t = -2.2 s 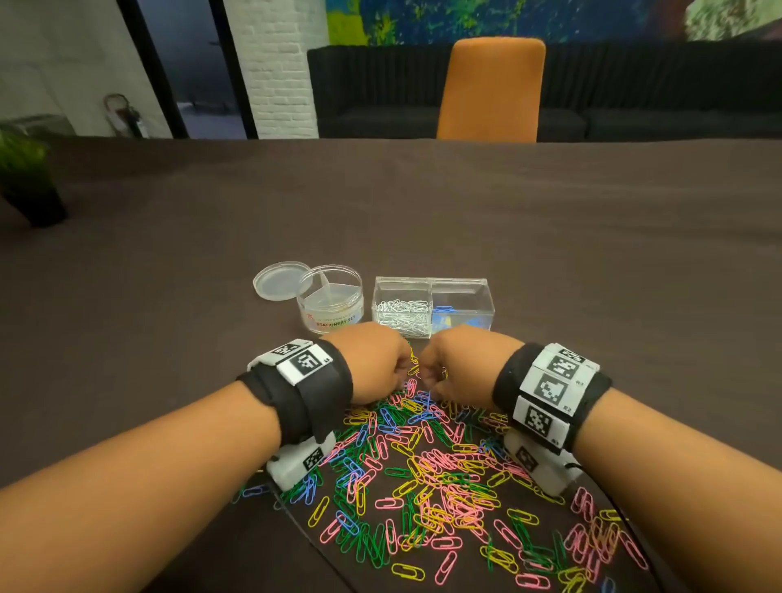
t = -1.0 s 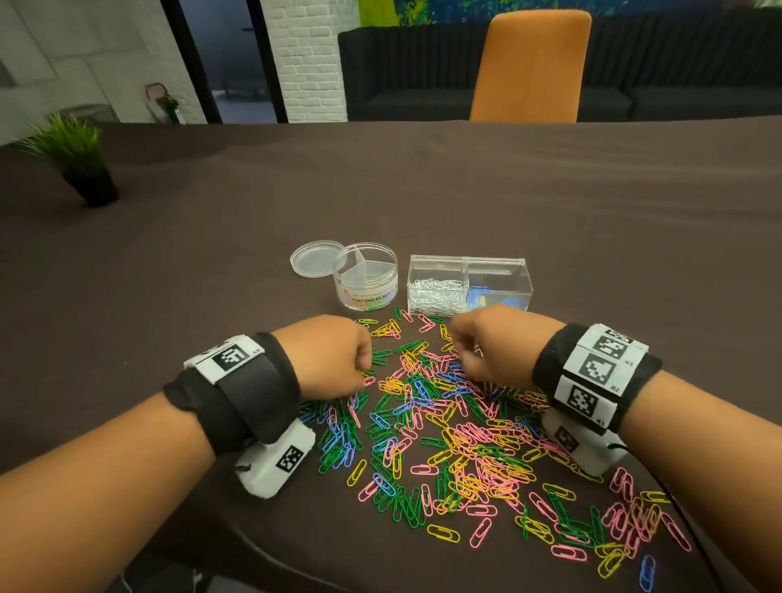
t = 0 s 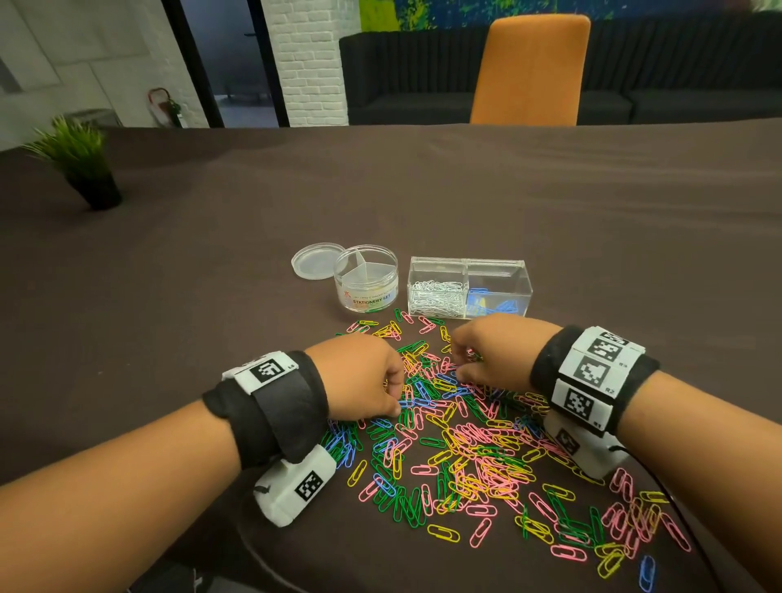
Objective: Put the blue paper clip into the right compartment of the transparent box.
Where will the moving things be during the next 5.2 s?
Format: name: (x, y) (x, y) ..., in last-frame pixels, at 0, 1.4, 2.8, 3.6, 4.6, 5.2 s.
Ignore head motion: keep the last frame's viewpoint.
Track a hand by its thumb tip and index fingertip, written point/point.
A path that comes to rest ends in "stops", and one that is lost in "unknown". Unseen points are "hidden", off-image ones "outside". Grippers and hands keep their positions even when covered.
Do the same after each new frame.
left hand: (405, 406)/(395, 394) (314, 411)/(301, 400) (279, 345)/(269, 348) (311, 452)/(297, 438) (405, 279)/(414, 285) (489, 208)/(502, 233)
right hand: (453, 371)/(462, 367) (355, 384)/(368, 377) (316, 414)/(321, 406) (325, 445)/(334, 431) (517, 241)/(526, 246) (512, 252)/(497, 255)

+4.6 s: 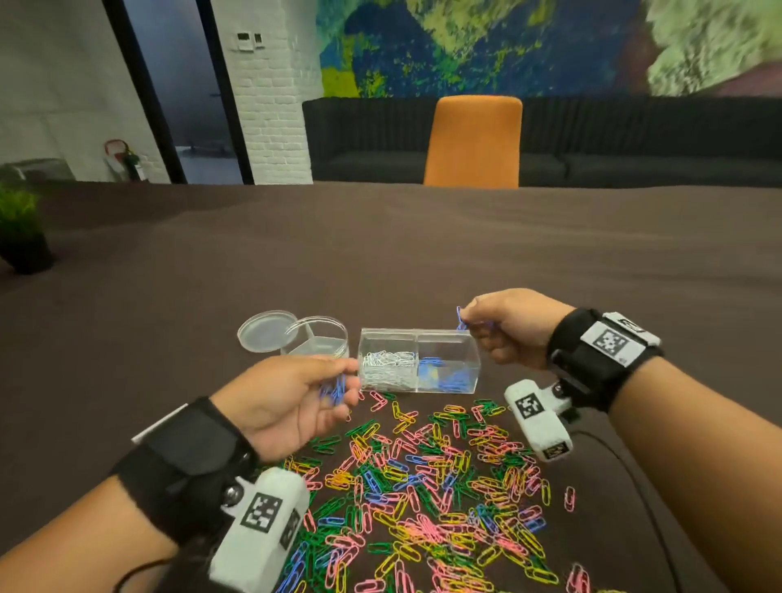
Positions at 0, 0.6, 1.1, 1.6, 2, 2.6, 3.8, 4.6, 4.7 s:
left hand: (350, 364)/(359, 369) (433, 285)/(448, 307) (331, 477)/(329, 471) (312, 502)/(312, 508) (308, 499)/(305, 500) (319, 484)/(312, 495) (323, 485)/(312, 484) (229, 497)/(261, 508) (240, 543)/(238, 568)
right hand: (461, 318)/(469, 325) (459, 326)/(445, 328) (413, 464)/(399, 466) (370, 487)/(362, 469) (372, 467)/(372, 466) (367, 488)/(376, 487) (362, 458)/(365, 454) (365, 463)/(369, 458) (371, 458)/(375, 455)

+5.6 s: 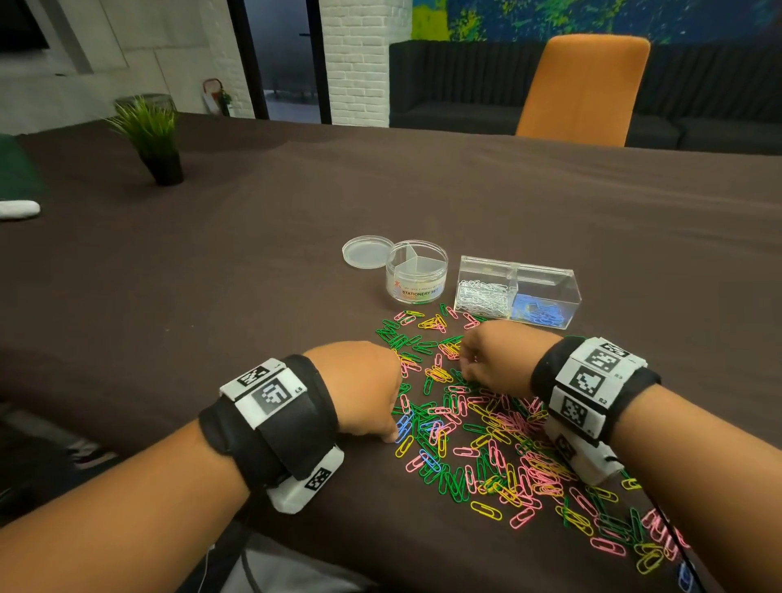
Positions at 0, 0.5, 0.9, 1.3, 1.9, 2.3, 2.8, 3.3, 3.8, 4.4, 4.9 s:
blue paper clip: hidden hidden (517, 298) hidden hidden hidden (517, 341) hidden hidden hidden hidden
bunch of blue paper clips: hidden hidden hidden hidden hidden hidden (413, 376) (443, 423) (419, 398) (387, 366) hidden
left hand: (400, 428)/(378, 412) (373, 364)/(380, 353) (401, 413)/(389, 410) (403, 388)/(382, 391) (390, 406)/(394, 404) (405, 406)/(393, 406) (449, 404)/(421, 392) (465, 449)/(453, 435) (457, 439)/(444, 431) (428, 405)/(411, 401) (447, 476)/(423, 448)
right hand: (465, 366)/(466, 372) (471, 375)/(474, 378) (519, 315)/(516, 296) (436, 396)/(447, 393) (432, 416)/(436, 414) (446, 415)/(451, 421) (528, 353)/(493, 326) (543, 238)/(545, 256) (552, 393)/(550, 387) (426, 439)/(419, 449) (496, 391)/(503, 386)

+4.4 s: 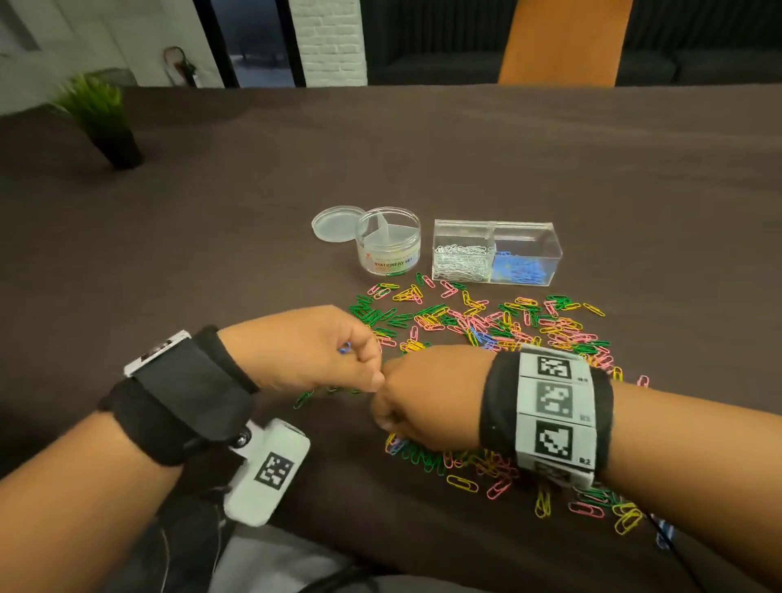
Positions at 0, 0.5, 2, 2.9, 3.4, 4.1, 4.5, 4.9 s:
blue paper clip: hidden hidden hidden hidden hidden (485, 339) (463, 310) (475, 289)
blue paper clip: hidden hidden hidden hidden hidden hidden (531, 377) (551, 311)
left hand: (392, 386)/(375, 382) (420, 454)/(396, 427) (522, 203)/(527, 210) (483, 394)/(500, 378) (465, 355)/(464, 350) (482, 344)/(457, 337) (459, 320)/(452, 311) (471, 304)/(459, 294)
right hand: (398, 418)/(391, 428) (465, 364)/(473, 358) (561, 332)/(539, 343) (549, 384)/(551, 365) (554, 361)/(562, 356) (535, 364)/(536, 367) (538, 364)/(536, 369) (554, 312)/(566, 314)

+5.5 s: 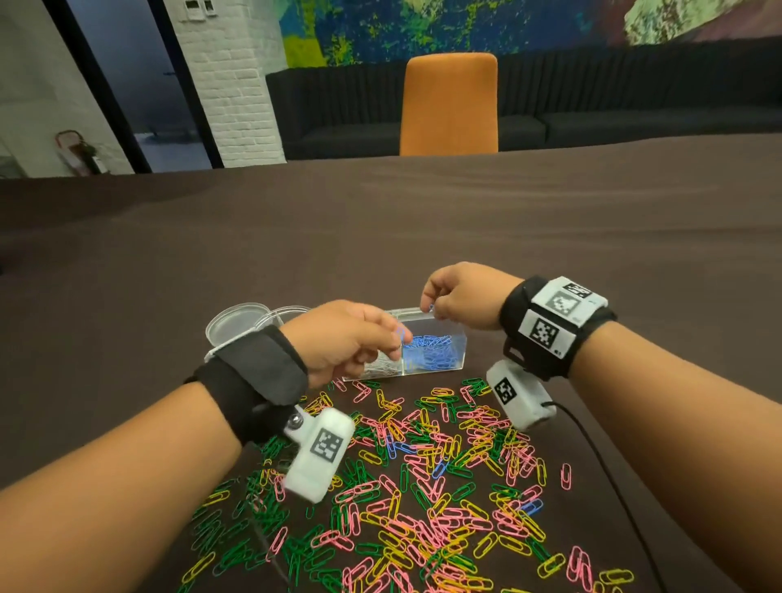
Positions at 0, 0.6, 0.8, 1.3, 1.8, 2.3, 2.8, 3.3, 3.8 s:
blue paper clip: (532, 506) (532, 506) (532, 506) (532, 506) (532, 506) (532, 506) (532, 506) (524, 505) (598, 477)
left hand: (397, 343)/(407, 343) (425, 306)/(445, 294) (411, 330)/(431, 324) (380, 440)/(368, 436) (404, 453)/(378, 447) (370, 402)/(388, 396) (421, 434)/(414, 423) (413, 430)/(395, 435) (399, 371)/(374, 402)
right hand: (439, 306)/(423, 312) (491, 322)/(468, 319) (466, 377)/(460, 379) (438, 443)/(425, 454) (431, 433)/(408, 447) (443, 474)/(445, 474) (516, 389)/(489, 395) (527, 513)/(536, 506) (617, 501)/(627, 484)

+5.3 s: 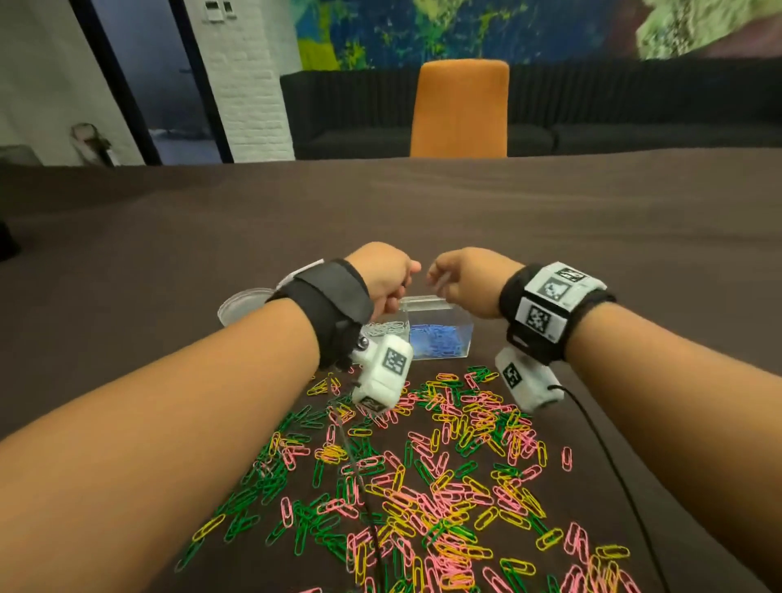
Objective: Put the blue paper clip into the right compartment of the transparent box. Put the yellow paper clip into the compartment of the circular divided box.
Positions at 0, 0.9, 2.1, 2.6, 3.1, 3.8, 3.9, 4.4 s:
left hand: (401, 274)/(421, 272) (334, 288)/(346, 288) (267, 403)/(256, 403) (244, 357)/(240, 350) (286, 305)/(296, 307) (284, 431)/(278, 418) (272, 423)/(269, 417) (254, 396)/(266, 392)
right hand: (448, 288)/(429, 288) (484, 375)/(463, 386) (329, 382)/(317, 386) (294, 413)/(291, 420) (314, 300)/(313, 302) (306, 371)/(307, 375) (312, 378)/(317, 382) (311, 387)/(309, 392)

